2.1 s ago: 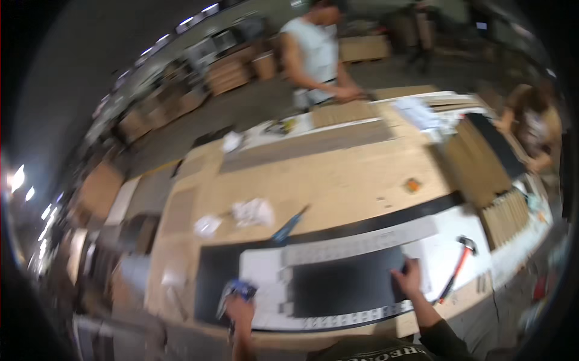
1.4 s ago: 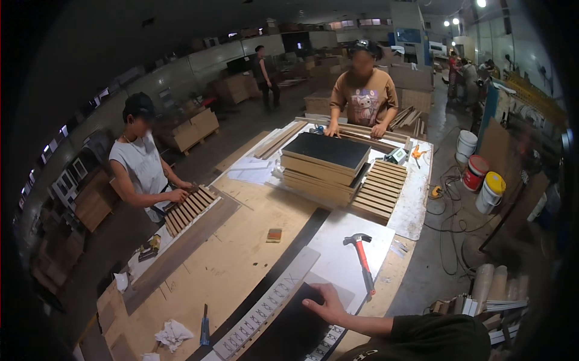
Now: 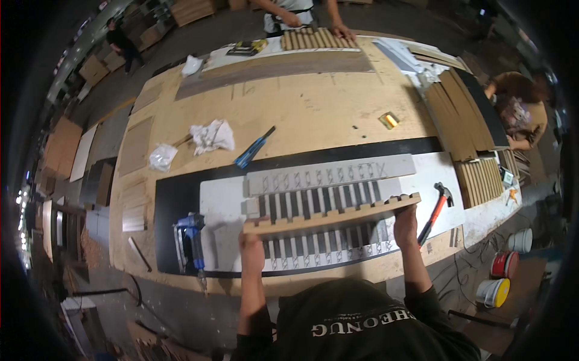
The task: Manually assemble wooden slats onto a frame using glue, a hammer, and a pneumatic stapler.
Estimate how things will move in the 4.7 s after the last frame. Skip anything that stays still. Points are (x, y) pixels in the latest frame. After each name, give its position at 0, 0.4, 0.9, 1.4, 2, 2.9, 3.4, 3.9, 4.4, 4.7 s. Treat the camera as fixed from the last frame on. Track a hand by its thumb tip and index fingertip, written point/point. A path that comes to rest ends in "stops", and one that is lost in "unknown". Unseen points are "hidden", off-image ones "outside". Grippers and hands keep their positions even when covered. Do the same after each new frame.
slatted wooden panel with black backing: (331, 217) (372, 211) (369, 143) (371, 145) (356, 145) (363, 165) (356, 169) (361, 175) (349, 183) (355, 182)
left hand: (251, 231)/(259, 221) (271, 237)/(273, 222) (298, 240)/(291, 195) (271, 234)/(279, 195) (273, 238)/(281, 201) (264, 243)/(274, 209) (252, 241)/(261, 210) unknown
right hand: (415, 208)/(403, 194) (488, 205)/(464, 215) (358, 229)/(377, 189) (361, 234)/(377, 197) (332, 250)/(337, 221) (364, 222)/(374, 196) (376, 218)/(366, 205) (382, 215)/(379, 196) (376, 216)/(377, 197) (377, 216)/(382, 193)

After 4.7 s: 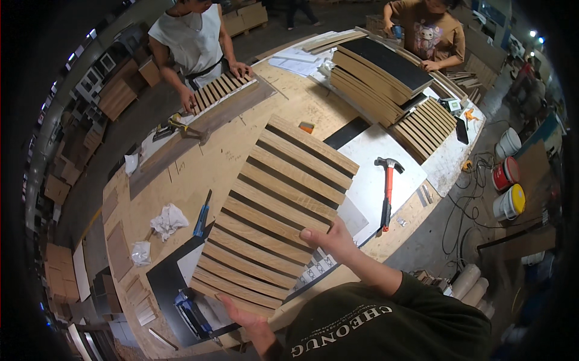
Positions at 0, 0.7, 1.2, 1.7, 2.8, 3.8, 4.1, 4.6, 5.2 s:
slatted wooden panel with black backing: (271, 215) (281, 233) (301, 244) (302, 244) (300, 244) (302, 247) (300, 262) (293, 254) (295, 250)
right hand: (303, 234)/(306, 209) (342, 210)/(335, 197) (329, 241)/(331, 226) (308, 277)/(310, 241) (324, 247)/(341, 207) (352, 220)/(345, 204) (367, 250)/(347, 225) (345, 238)/(341, 223) (328, 208)/(329, 211)

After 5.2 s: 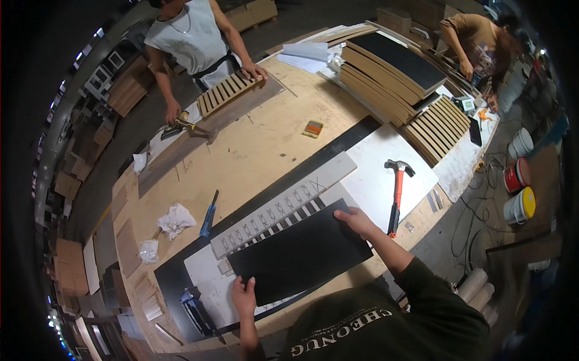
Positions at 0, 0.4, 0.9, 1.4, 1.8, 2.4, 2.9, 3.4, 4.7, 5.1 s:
slatted wooden panel with black backing: (300, 253) (299, 251) (303, 250) (308, 245) (307, 247) (292, 250) stops
left hand: (252, 279)/(243, 278) (256, 281)/(243, 279) (264, 278)/(247, 276) (269, 277)/(252, 273) (270, 278)/(254, 274) (257, 277)/(241, 276) (248, 280)/(233, 277) (241, 282)/(231, 278) (241, 285)/(230, 280) (241, 287)/(229, 281)
right hand: (335, 212)/(337, 213) (331, 209)/(335, 211) (339, 205)/(346, 204) (341, 202)/(349, 196) (343, 202)/(348, 198) (325, 206)/(335, 200) (321, 213)/(323, 205) (319, 216)/(324, 205) (328, 220)/(328, 205) (337, 236)/(338, 212)

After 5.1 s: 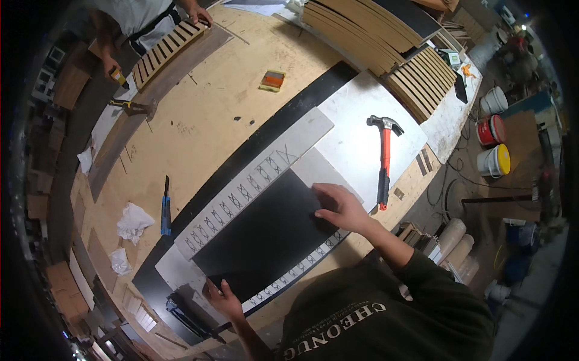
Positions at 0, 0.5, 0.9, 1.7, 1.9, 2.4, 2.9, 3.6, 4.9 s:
slatted wooden panel with black backing: (264, 236) (266, 233) (263, 233) (263, 229) (253, 224) (260, 229) (258, 230) (261, 226) (261, 236)
left hand: (221, 283)/(208, 278) (219, 282)/(208, 278) (219, 279)/(210, 275) (215, 276)/(207, 274) (212, 275)/(202, 270) (207, 282)/(202, 275) (233, 296)/(215, 282) (239, 248)/(208, 239) (277, 227)/(256, 209)
right hand: (320, 215)/(318, 185) (327, 239)/(320, 195) (333, 231)/(329, 194) (340, 223)/(326, 205) (340, 209)/(327, 191) (329, 222)/(325, 202) (328, 220)/(325, 197) (322, 218)/(316, 199) (376, 184)/(381, 166)

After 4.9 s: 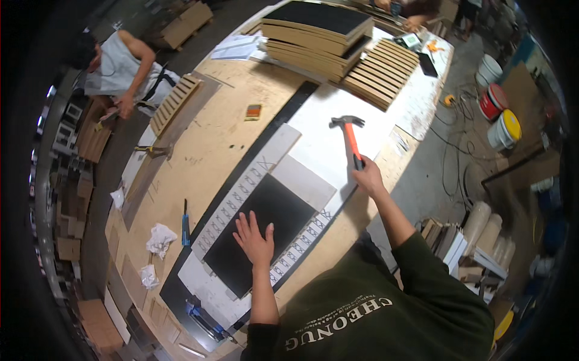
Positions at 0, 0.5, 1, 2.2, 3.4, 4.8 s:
claw hammer with orange and black handle: (352, 143) (232, 240) (239, 217) (255, 262) (218, 298) (218, 298)
blue pneumatic stapler: (205, 320) (205, 320) (205, 320) (205, 320) (190, 316) (237, 195)
left hand: (271, 225)/(251, 213) (236, 229)/(234, 224) (243, 217)/(244, 216) (267, 249)/(259, 245) (190, 321)/(185, 316) (243, 201)/(237, 207)
right hand: (353, 174)/(357, 158) (277, 214)/(277, 190) (275, 226)/(277, 219) (279, 222)/(287, 216) (288, 194)/(286, 183) (284, 197)/(287, 188)

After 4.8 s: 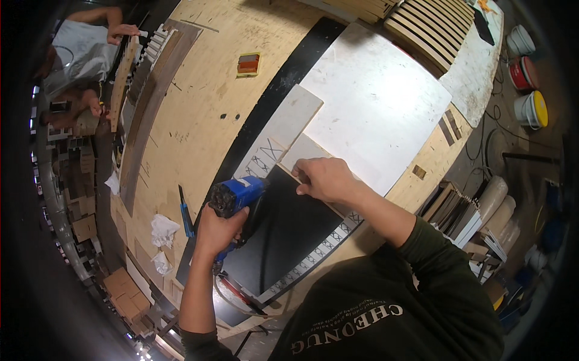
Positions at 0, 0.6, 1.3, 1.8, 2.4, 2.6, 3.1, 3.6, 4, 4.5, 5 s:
slatted wooden panel with black backing: (279, 230) (279, 230) (279, 230) (279, 230) (279, 230) (271, 224) (270, 218) (264, 231) (293, 252) (284, 237) (266, 255)
blue pneumatic stapler: (237, 203) (235, 203) (227, 253) (244, 301) (253, 314) (235, 309) (228, 315) stops
left hand: (246, 210)/(239, 217) (246, 207)/(239, 213) (238, 256)/(233, 258) (250, 298)/(249, 298) (258, 314)/(253, 309) (239, 310)/(237, 309) (243, 267)/(232, 268) (225, 279)/(218, 276) (239, 294)/(215, 273) (242, 287)/(232, 275) (224, 318)/(223, 294)
right hand: (300, 190)/(303, 175) (301, 190)/(303, 175) (302, 187)/(306, 173) (328, 212)/(329, 190) (322, 214)/(322, 190) (331, 205)/(332, 182) (326, 205)/(320, 177) (316, 210)/(324, 173) (403, 185)/(341, 178) (374, 204)/(347, 193) (337, 277)/(330, 234)

